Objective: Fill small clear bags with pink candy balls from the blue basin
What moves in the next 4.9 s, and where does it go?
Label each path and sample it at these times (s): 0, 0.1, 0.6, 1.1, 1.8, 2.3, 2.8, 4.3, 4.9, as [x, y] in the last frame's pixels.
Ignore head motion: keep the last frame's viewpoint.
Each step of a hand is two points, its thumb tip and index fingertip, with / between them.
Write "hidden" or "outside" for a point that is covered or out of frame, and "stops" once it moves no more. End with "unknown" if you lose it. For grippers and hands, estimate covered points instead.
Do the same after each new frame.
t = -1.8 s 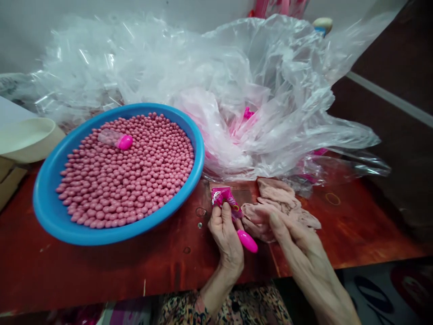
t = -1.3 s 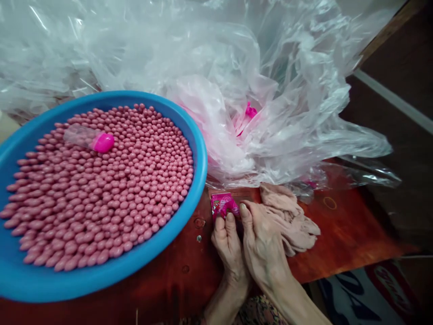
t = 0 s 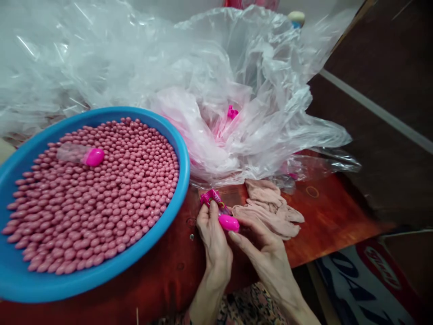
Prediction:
clear candy container with pink lid: [229, 227] [230, 230] [233, 242] [244, 228] [238, 230] [238, 230] [238, 230] [250, 232] [252, 232]
pink printed wrapper sleeve: [214, 201] [215, 202] [213, 208] [208, 208] [223, 213] [217, 213] [213, 211] [231, 209] [235, 210]
left hand: [214, 199]/[221, 203] [214, 199]/[222, 204] [212, 202]/[215, 205] [204, 203]/[212, 201] [231, 215]/[227, 212] [214, 206]/[217, 207] [207, 208]/[212, 205] [230, 208]/[229, 202] [244, 213]/[238, 201]
right hand: [233, 232]/[230, 221] [235, 228]/[233, 217] [236, 236]/[231, 223] [257, 230]/[251, 213] [241, 220]/[235, 224] unknown

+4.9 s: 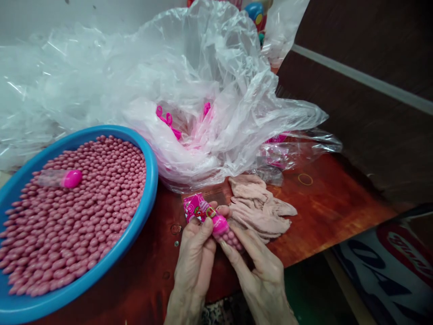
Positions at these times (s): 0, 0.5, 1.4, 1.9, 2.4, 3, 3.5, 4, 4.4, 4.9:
clear candy container with pink lid: [227, 233] [230, 235] [224, 234] [226, 232] [219, 232] [212, 266] hidden hidden hidden hidden
pink printed wrapper sleeve: [207, 212] [207, 216] [210, 208] [221, 222] [218, 231] [211, 267] hidden hidden hidden hidden
crumpled beige cloth: [258, 208] [258, 208] [258, 208] [258, 208] [258, 208] [258, 208] [258, 208] [249, 207] [252, 200] [241, 203]
left hand: [214, 215]/[212, 202] [221, 222]/[219, 216] [218, 219]/[221, 222] [226, 231]/[232, 246] [225, 242]/[235, 249] [219, 286]/[227, 285] unknown
right hand: [229, 241]/[226, 222] [231, 245]/[229, 229] [223, 249]/[230, 225] [223, 248]/[229, 218] [217, 252]/[220, 238] [216, 286]/[213, 261] [217, 224]/[220, 205] [239, 229]/[243, 208] [248, 215]/[248, 216] [246, 219]/[246, 214]

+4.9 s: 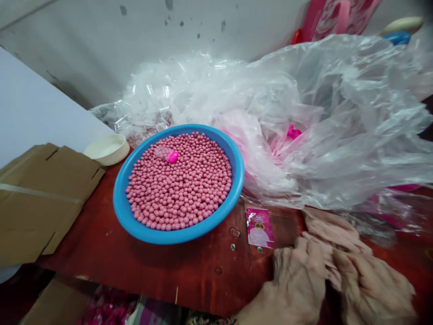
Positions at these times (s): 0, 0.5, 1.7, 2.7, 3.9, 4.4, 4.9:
clear candy container with pink lid: [166, 154] [166, 154] [166, 154] [166, 154] [166, 154] [172, 165] [179, 177]
pink printed wrapper sleeve: [259, 227] [258, 227] [257, 234] [265, 238] [187, 230] [130, 223] [140, 215]
crumpled beige cloth: [333, 242] [335, 255] stops
left hand: [310, 275]/[326, 249] [244, 239]/[247, 235] [257, 223]/[253, 221] [270, 236]/[258, 230] [178, 221]/[178, 217] [130, 210]/[127, 209] [138, 208]/[133, 203]
right hand: [342, 264]/[334, 258] [269, 220]/[268, 223] [270, 241]/[268, 228] [288, 248]/[278, 255] [269, 205]/[256, 214] [176, 159]/[166, 166] [183, 173]/[173, 179]

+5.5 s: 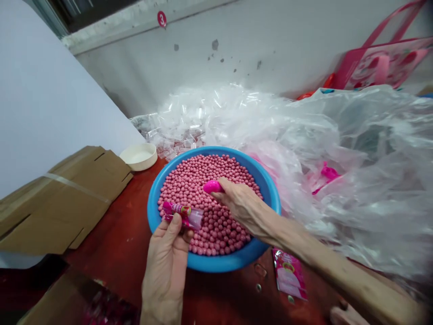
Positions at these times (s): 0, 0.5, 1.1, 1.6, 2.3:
clear candy container with pink lid: [214, 189] [244, 230] [267, 245] [284, 261] [317, 288]
pink printed wrapper sleeve: [183, 214] [217, 218] [250, 227] [264, 230] [307, 248]
left hand: [183, 211]/[178, 206] [217, 214]/[210, 210] [265, 229]/[250, 220] [281, 242]/[264, 225] [326, 271]/[301, 234]
right hand: [215, 192]/[214, 197] [248, 232]/[240, 244] [279, 253]/[262, 240] [298, 269]/[279, 261] [334, 293]/[310, 295]

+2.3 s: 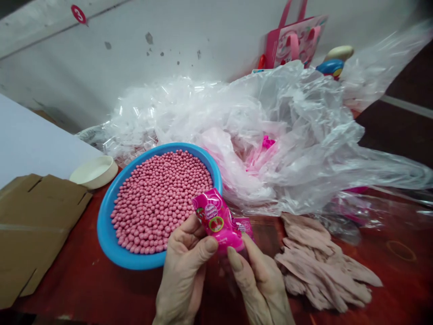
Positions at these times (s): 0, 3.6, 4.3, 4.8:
clear candy container with pink lid: [231, 248] [261, 256] [258, 257] [260, 266]
pink printed wrapper sleeve: [216, 218] [246, 222] [242, 227] [246, 233]
left hand: [223, 233]/[216, 208] [254, 237]/[261, 231] [251, 238]/[256, 233] [258, 250]/[259, 239]
right hand: [232, 248]/[222, 256] [258, 265]/[250, 249] [258, 271]/[248, 254] [255, 278]/[245, 262]

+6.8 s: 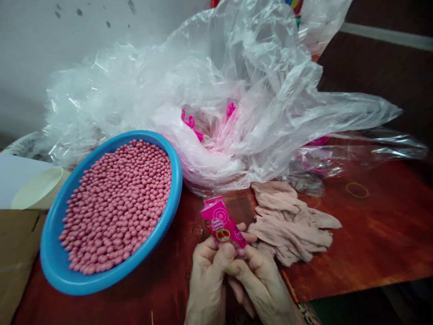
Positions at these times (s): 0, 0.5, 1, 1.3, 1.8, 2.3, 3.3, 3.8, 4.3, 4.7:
clear candy container with pink lid: [226, 228] [211, 244] hidden hidden hidden hidden hidden hidden hidden hidden
pink printed wrapper sleeve: [224, 227] [210, 243] hidden hidden hidden hidden hidden hidden hidden hidden
pink printed wrapper sleeve: [214, 202] [214, 202] [214, 202] [214, 202] [214, 202] [214, 202] [210, 229] [214, 237] [210, 235] [216, 236]
crumpled beige cloth: [291, 224] [291, 224] [291, 224] [278, 218] [287, 215] [290, 223] stops
left hand: [233, 236]/[241, 229] [215, 258]/[222, 255] unknown
right hand: [221, 253]/[229, 275] [207, 273]/[215, 299] [263, 243]/[267, 225] [273, 238]/[267, 218] [286, 225]/[281, 232] [238, 221]/[236, 217] [217, 249]/[214, 242] [223, 243]/[223, 264] [221, 248]/[217, 241] [231, 243]/[227, 254]

